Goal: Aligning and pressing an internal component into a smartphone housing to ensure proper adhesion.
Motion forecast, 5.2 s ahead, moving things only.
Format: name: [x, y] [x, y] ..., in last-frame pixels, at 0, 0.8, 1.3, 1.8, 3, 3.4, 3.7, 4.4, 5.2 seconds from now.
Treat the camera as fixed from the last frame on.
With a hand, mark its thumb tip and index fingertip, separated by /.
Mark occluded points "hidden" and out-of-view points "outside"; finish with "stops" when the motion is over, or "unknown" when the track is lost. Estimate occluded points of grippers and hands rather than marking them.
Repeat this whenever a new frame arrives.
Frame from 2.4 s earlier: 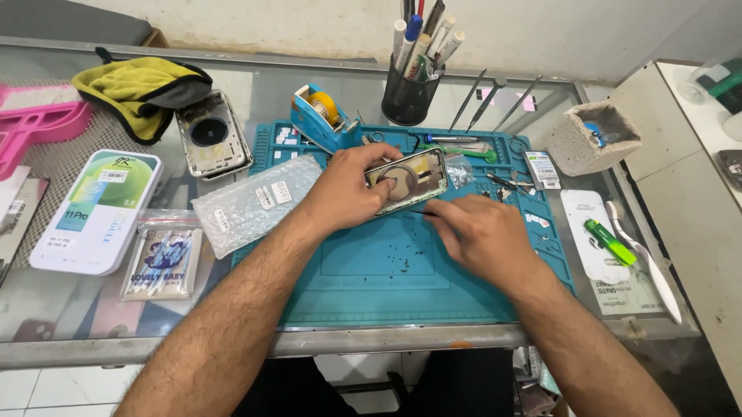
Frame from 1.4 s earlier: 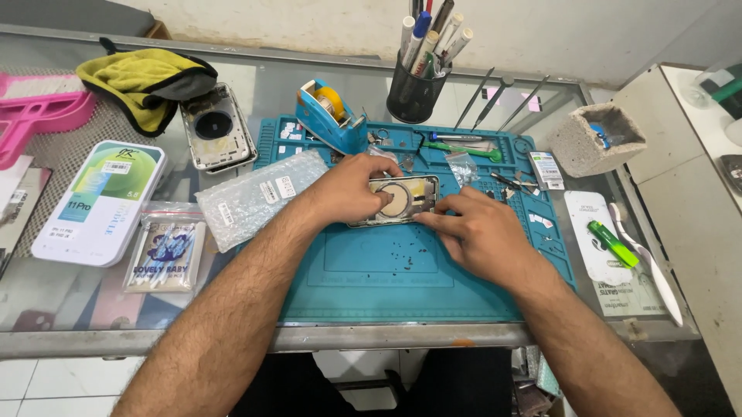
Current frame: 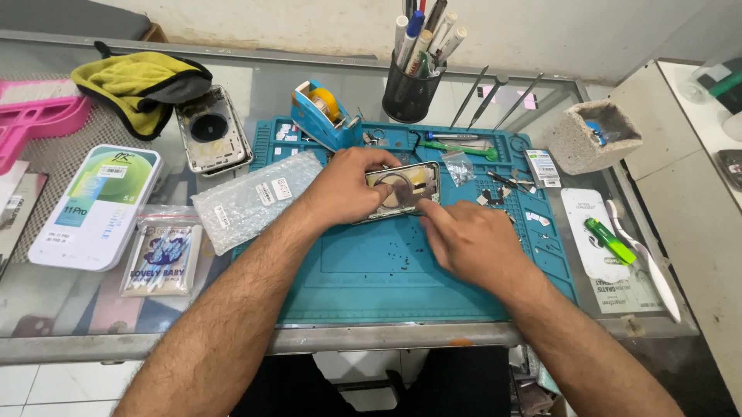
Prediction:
open smartphone housing: [397, 192] [400, 201] [400, 206] [399, 205] [394, 205] [397, 205] stops
left hand: [388, 183]/[402, 165] [394, 191]/[407, 172] [394, 197]/[410, 179] stops
right hand: [433, 220]/[423, 209] [420, 221]/[409, 217] [418, 237]/[413, 234] [417, 234]/[407, 219] [435, 226]/[420, 217] [435, 222]/[420, 213] [430, 222]/[417, 212] [432, 221]/[423, 209] [437, 224]/[425, 215]

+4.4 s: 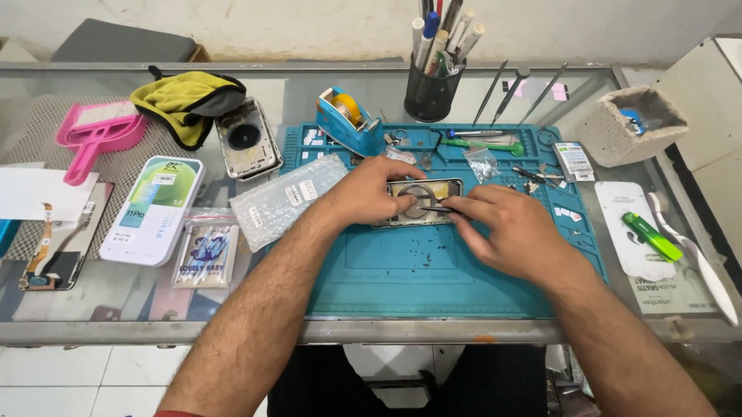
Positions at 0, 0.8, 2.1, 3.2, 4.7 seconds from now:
thin metal pry tool: [439, 208] [441, 214] [436, 222] [440, 221] [430, 221]
right hand: [453, 215]/[443, 203] [458, 218]/[445, 209] [466, 231]/[445, 227] [467, 225]/[449, 220] [461, 230]/[438, 226]

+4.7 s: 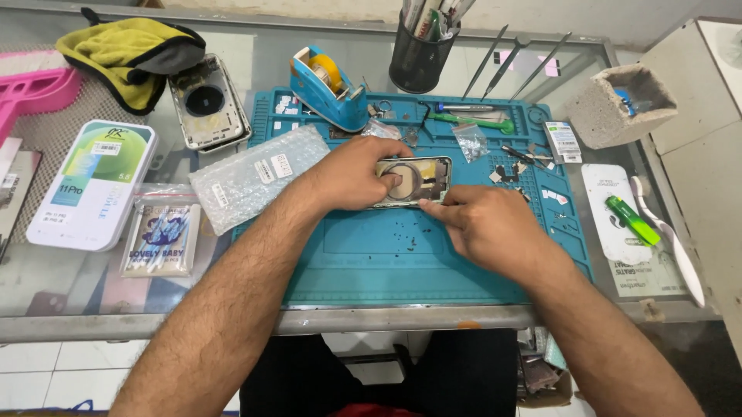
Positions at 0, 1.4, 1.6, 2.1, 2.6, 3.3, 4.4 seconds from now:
right hand: [447, 215]/[423, 210] [431, 207]/[420, 199] [435, 204]/[426, 200] [430, 203]/[421, 199] [430, 203]/[419, 198] [431, 210]/[420, 206] [441, 216]/[419, 212]

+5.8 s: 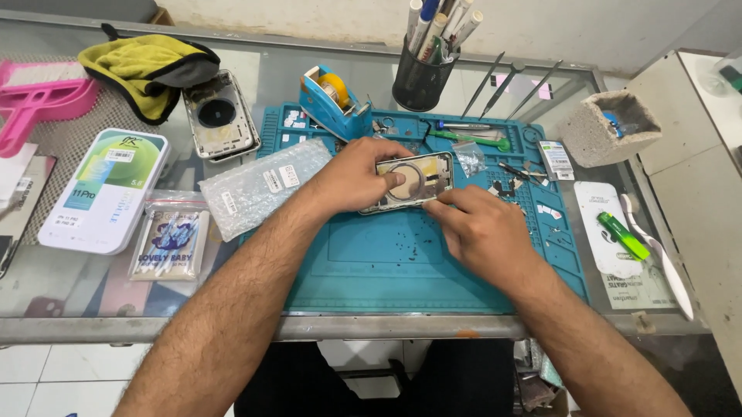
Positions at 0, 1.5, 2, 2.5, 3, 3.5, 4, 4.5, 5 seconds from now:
open smartphone housing: [407, 183] [412, 186] [414, 187] [413, 196] stops
left hand: [403, 173]/[415, 156] [407, 174]/[422, 157] [408, 175]/[422, 157] [410, 188]/[425, 171] [410, 190]/[424, 173] [409, 190]/[421, 173] stops
right hand: [442, 209]/[428, 211] [434, 213]/[426, 210] [429, 216]/[419, 211] [431, 213]/[416, 207] [427, 226]/[418, 222] [437, 225]/[419, 216] [441, 230]/[422, 225] [439, 229]/[416, 225] [441, 227]/[416, 225]

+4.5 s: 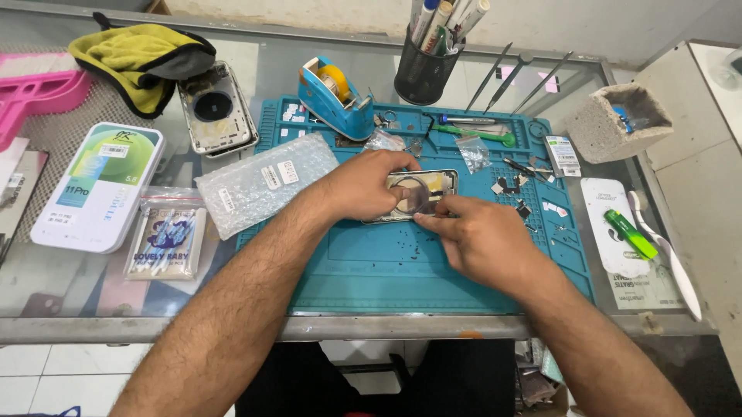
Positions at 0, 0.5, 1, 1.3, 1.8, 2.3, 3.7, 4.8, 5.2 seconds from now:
right hand: [444, 227]/[420, 222] [446, 225]/[419, 222] [442, 221]/[419, 222] [440, 222]/[419, 222] [436, 220]/[414, 222] [435, 223]/[412, 224] [431, 213]/[428, 210] [431, 217]/[423, 211] [430, 231]/[419, 224]

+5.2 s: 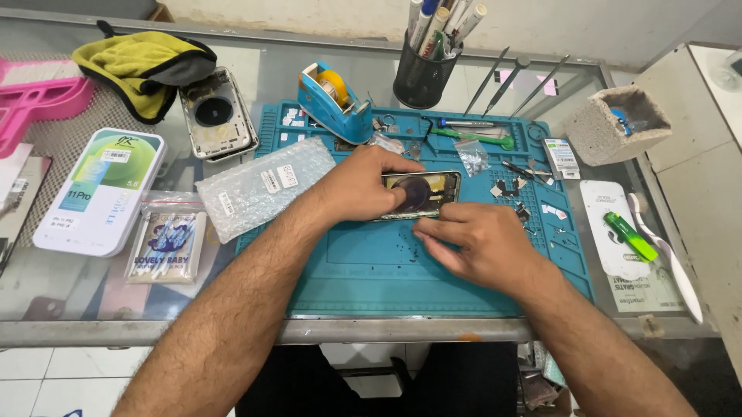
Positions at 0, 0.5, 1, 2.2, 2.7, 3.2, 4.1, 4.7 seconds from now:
right hand: [427, 234]/[416, 227] [439, 216]/[419, 205] [433, 221]/[424, 211] [435, 220]/[422, 216] [438, 219]/[429, 217] [439, 220]/[429, 221] [428, 220]/[414, 218] [430, 225]/[413, 218]

